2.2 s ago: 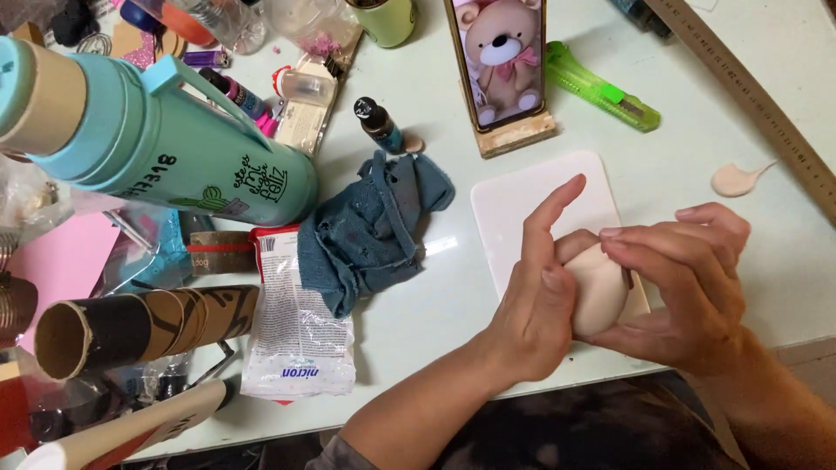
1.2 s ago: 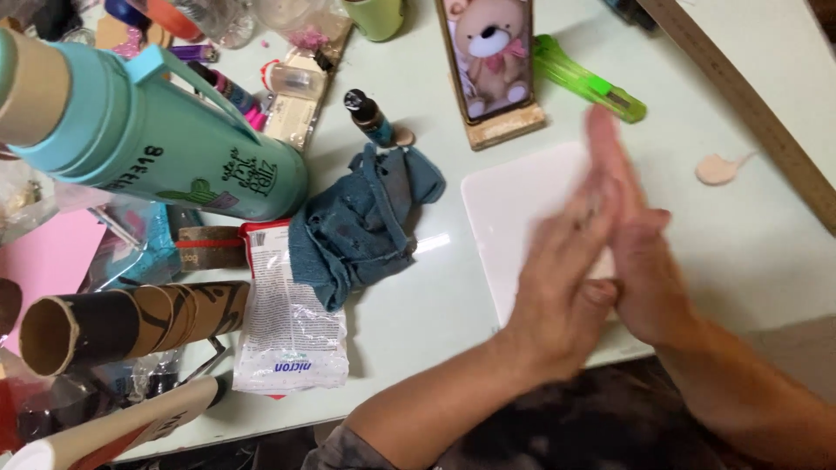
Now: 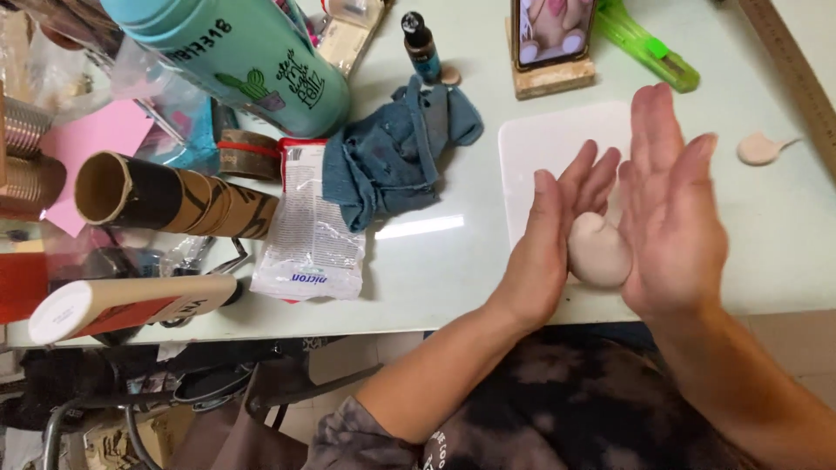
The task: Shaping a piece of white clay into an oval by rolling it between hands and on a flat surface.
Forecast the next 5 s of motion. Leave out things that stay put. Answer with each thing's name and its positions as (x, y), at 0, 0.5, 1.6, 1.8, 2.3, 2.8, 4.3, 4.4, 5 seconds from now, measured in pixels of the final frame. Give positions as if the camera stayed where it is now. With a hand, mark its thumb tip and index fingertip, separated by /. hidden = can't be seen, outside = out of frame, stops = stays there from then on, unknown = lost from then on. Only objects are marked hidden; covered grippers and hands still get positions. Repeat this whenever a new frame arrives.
large lump of white clay: (600, 251) hidden (617, 267) (565, 273) (606, 271) (543, 273) (528, 284) (546, 300) (558, 275)
left hand: (572, 194)/(601, 165) (619, 204)/(583, 140) (553, 219)/(642, 203) (485, 243)/(543, 135) (502, 186)/(598, 143) (457, 227)/(516, 94) (465, 164)/(570, 163) (489, 167)/(597, 179) (541, 203)/(589, 270)
right hand: (712, 145)/(655, 87) (670, 174)/(656, 117) (743, 260)/(749, 108) (582, 285)/(600, 206) (649, 292)/(649, 193) (608, 319)/(605, 219) (528, 370)/(544, 201) (534, 362)/(539, 235) (538, 283)/(559, 226)

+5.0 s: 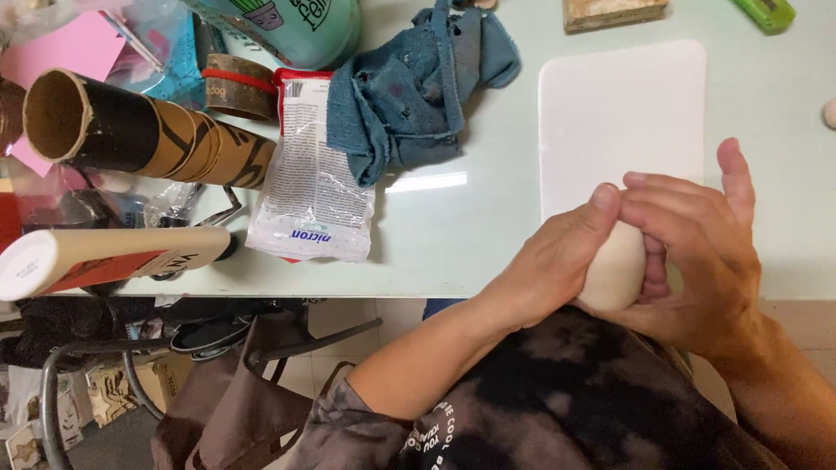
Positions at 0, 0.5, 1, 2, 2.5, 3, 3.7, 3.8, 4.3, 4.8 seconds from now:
large lump of white clay: (611, 266) (644, 252) (697, 256) (685, 269) (679, 270) (662, 279) (628, 253) (634, 251) (669, 253) (512, 235)
left hand: (609, 183)/(647, 263) (554, 163)/(545, 72) (567, 268)/(576, 132) (678, 229)/(700, 237) (685, 228)/(694, 237) (621, 193)/(650, 162) (582, 143)/(718, 161) (576, 143)/(704, 163) (548, 192)/(691, 121) (340, 289)/(349, 212)
right hand: (582, 271)/(617, 209) (695, 219)/(659, 115) (713, 173)/(783, 121) (598, 297)/(681, 193) (597, 302)/(682, 196) (731, 287)/(703, 143) outside (749, 276)/outside (816, 236)/(829, 17) (516, 193)/(507, 216)

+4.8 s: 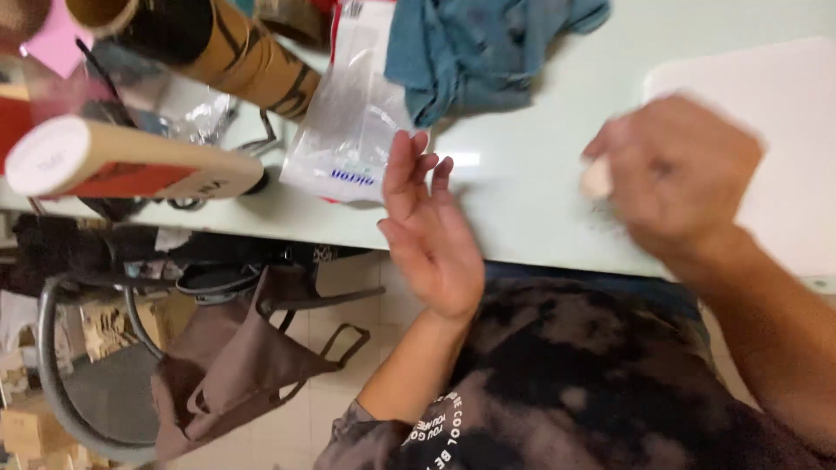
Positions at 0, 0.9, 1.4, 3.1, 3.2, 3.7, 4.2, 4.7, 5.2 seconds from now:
large lump of white clay: (598, 179) (564, 234) outside hidden hidden hidden hidden (817, 199) (820, 196)
white rectangular board: (771, 157) (771, 157) (658, 137) (580, 140) stops
left hand: (396, 220)/(410, 139) (441, 241)/(440, 219) (630, 304)/(638, 235) (540, 314)/(520, 274) (523, 313)/(500, 281) (489, 312)/(479, 281) (533, 318)/(521, 290) (526, 298)/(531, 283) (543, 283)/(549, 266)
right hand: (622, 125)/(589, 160) (516, 240)/(549, 190) outside unknown

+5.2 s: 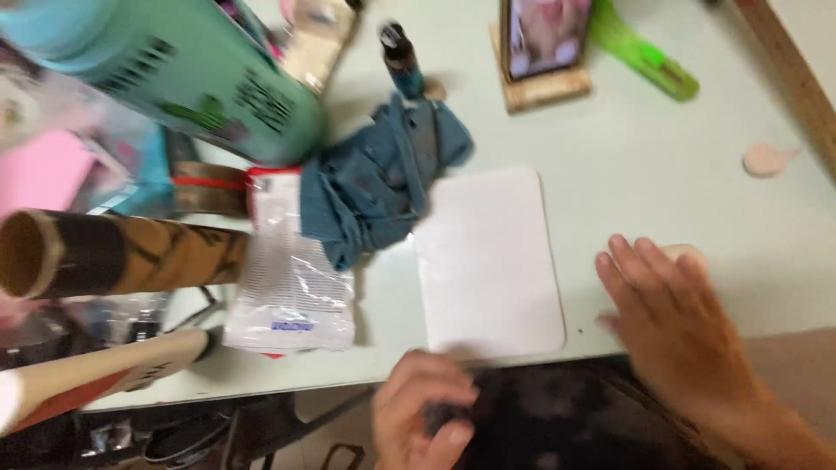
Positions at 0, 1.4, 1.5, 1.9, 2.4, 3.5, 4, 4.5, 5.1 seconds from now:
large lump of white clay: (684, 258) (645, 313) (648, 309) (628, 320) (621, 311) (625, 319) (608, 284) (635, 291) (641, 315)
left hand: (464, 421)/(475, 390) (615, 273)/(663, 287) (612, 268)/(665, 267) (605, 266)/(643, 254) (592, 264)/(649, 273) (609, 272)/(653, 299) (577, 236)/(626, 235) (602, 244)/(606, 220) (581, 277)/(581, 199)
right hand: (595, 301)/(599, 250) (598, 339)/(650, 251) (597, 363)/(657, 251) (582, 357)/(629, 269) (575, 367)/(635, 249) (603, 388)/(614, 259) (659, 312)/(618, 203) (680, 289)/(621, 245) (688, 237)/(628, 203)

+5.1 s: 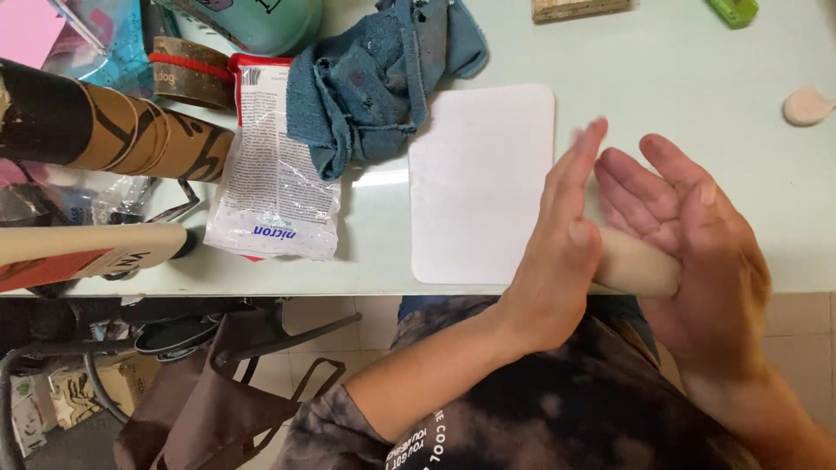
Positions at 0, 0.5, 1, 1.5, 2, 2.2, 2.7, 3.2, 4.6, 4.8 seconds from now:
large lump of white clay: (635, 264) (628, 264) (625, 239) (649, 266) (650, 262) (649, 263) (626, 243) (703, 259) (604, 235) (618, 247)
left hand: (578, 211)/(595, 134) (563, 195)/(642, 145) (567, 164)/(622, 151) (625, 170)/(672, 148) (622, 174)/(676, 159) (620, 174)/(677, 155) (560, 154)/(642, 151) (667, 260)/(686, 189) (569, 111)/(686, 165) (577, 118)/(673, 164)
right hand: (705, 184)/(646, 147) (769, 198)/(676, 129) (683, 248)/(667, 170) (769, 180)/(692, 110) (787, 168)/(706, 89) (783, 163)/(705, 80) (751, 223)/(753, 149) (808, 200)/(661, 190) (623, 353)/(651, 128) (582, 274)/(620, 193)

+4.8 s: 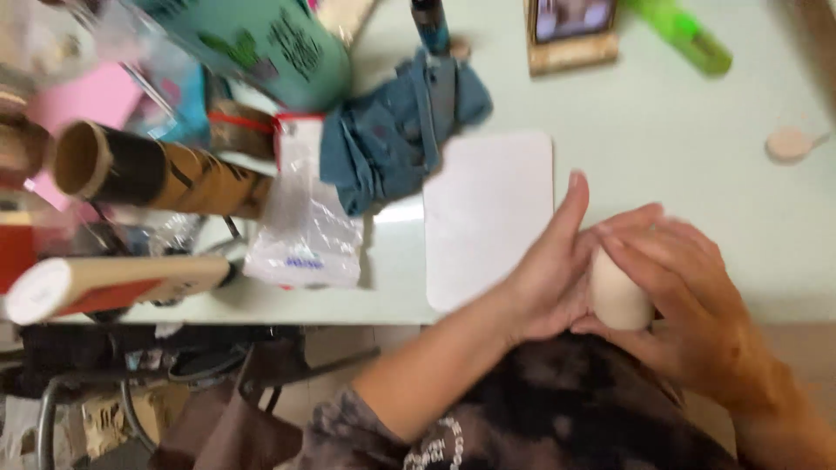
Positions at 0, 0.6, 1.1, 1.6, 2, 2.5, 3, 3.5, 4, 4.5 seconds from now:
large lump of white clay: (619, 290) (627, 291) (600, 267) (570, 303) (577, 303) (575, 295) (635, 269) (613, 293) (588, 287) (584, 280)
left hand: (575, 174)/(669, 213) (609, 224)/(600, 143) (577, 230)/(613, 206) (547, 238)/(615, 279) (557, 236)/(622, 282) (551, 225)/(621, 244) (611, 184)/(591, 116) (580, 210)/(556, 127) (590, 240)/(607, 183) (555, 172)/(648, 211)
right hand: (586, 315)/(614, 241) (724, 273)/(678, 172) (637, 196)/(655, 100) (583, 0)/outside outside outside (689, 252)/(645, 160) (674, 291)/(635, 192) (615, 237)/(631, 175) (572, 331)/(587, 217)

